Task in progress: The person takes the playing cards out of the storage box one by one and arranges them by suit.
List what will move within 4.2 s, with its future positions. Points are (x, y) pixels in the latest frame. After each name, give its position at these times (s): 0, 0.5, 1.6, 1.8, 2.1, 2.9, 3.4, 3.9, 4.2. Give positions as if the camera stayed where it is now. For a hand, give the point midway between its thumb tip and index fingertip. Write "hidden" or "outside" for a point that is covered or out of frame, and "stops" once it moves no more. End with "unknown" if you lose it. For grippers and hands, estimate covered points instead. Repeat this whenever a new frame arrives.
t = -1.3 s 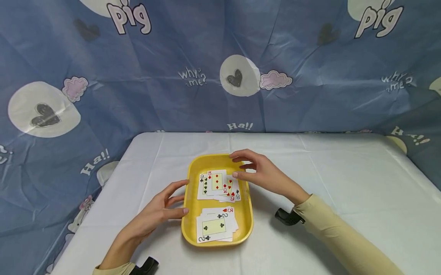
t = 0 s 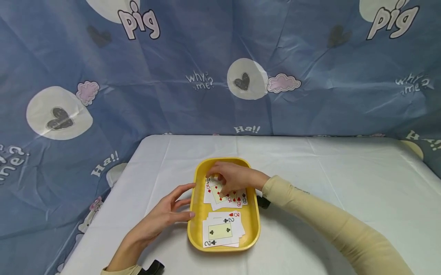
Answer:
three of diamonds card: (223, 194) (220, 197) (216, 191) (215, 185) (221, 179) (262, 174) (274, 181) (274, 185) (274, 188)
right hand: (209, 186) (209, 192) (207, 184) (207, 178) (215, 169) (258, 164) (270, 172) (271, 178) (270, 180)

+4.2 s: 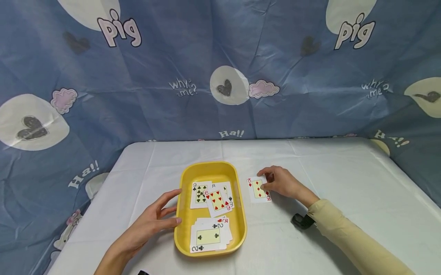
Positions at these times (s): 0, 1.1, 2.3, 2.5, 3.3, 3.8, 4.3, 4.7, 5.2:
six of hearts card: (218, 201) (218, 201) (219, 202) (219, 201) (217, 203) (214, 205) (210, 205) (206, 200) (218, 190)
right hand: (255, 182) (249, 172) (203, 193) (203, 195) (203, 200) (199, 205) (195, 202) (194, 195) (208, 181)

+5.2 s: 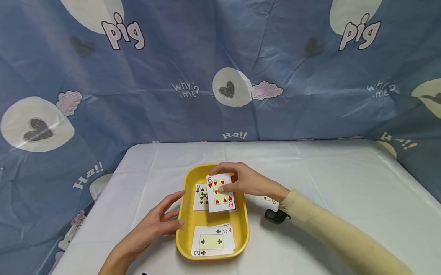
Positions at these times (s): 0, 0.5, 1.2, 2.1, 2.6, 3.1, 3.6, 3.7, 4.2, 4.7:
six of hearts card: (220, 192) (256, 181) (290, 188) stops
right hand: (210, 183) (248, 170) (284, 181) (285, 181) (265, 172) (234, 178) (204, 185) (201, 184) (196, 185) (198, 188)

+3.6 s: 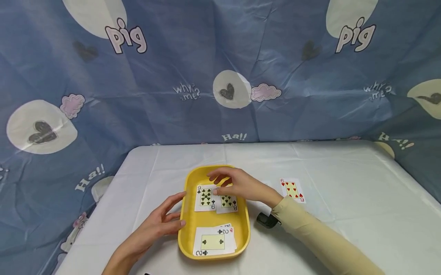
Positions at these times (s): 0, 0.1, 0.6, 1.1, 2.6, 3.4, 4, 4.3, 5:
nine of clubs card: (205, 198) (205, 198) (205, 198) (206, 200) (209, 212) (204, 205) (208, 196) (214, 188) (228, 188)
right hand: (206, 185) (203, 185) (197, 186) (199, 189) (201, 210) (196, 197) (201, 187) (209, 178) (226, 177)

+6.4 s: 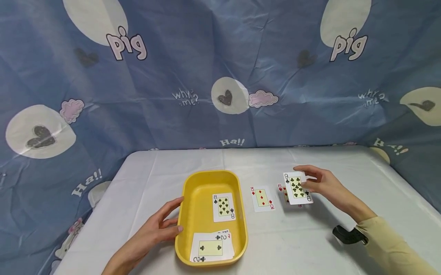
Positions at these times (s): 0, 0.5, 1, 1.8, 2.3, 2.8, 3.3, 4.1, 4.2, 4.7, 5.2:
nine of clubs card: (298, 188) (314, 193) stops
eight of spades card: (223, 206) (223, 206) (223, 206) (223, 206) (223, 206) (223, 206) (223, 206) (223, 207) (222, 207) (215, 215) (213, 214)
right hand: (292, 177) (309, 183) (313, 188) (309, 180) (281, 178) (243, 182) (215, 191) (206, 200) (206, 200) (198, 205) (199, 210)

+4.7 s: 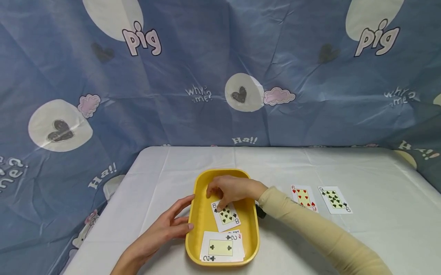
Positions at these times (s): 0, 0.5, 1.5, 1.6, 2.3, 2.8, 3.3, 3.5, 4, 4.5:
eight of spades card: (226, 215) (225, 214) (223, 208) (221, 206) (218, 189) (239, 188) (270, 179) (285, 176) (317, 177) (348, 183)
right hand: (208, 203) (210, 209) (212, 201) (210, 199) (210, 179) (231, 176) (265, 168) (281, 164) (316, 164) (348, 172)

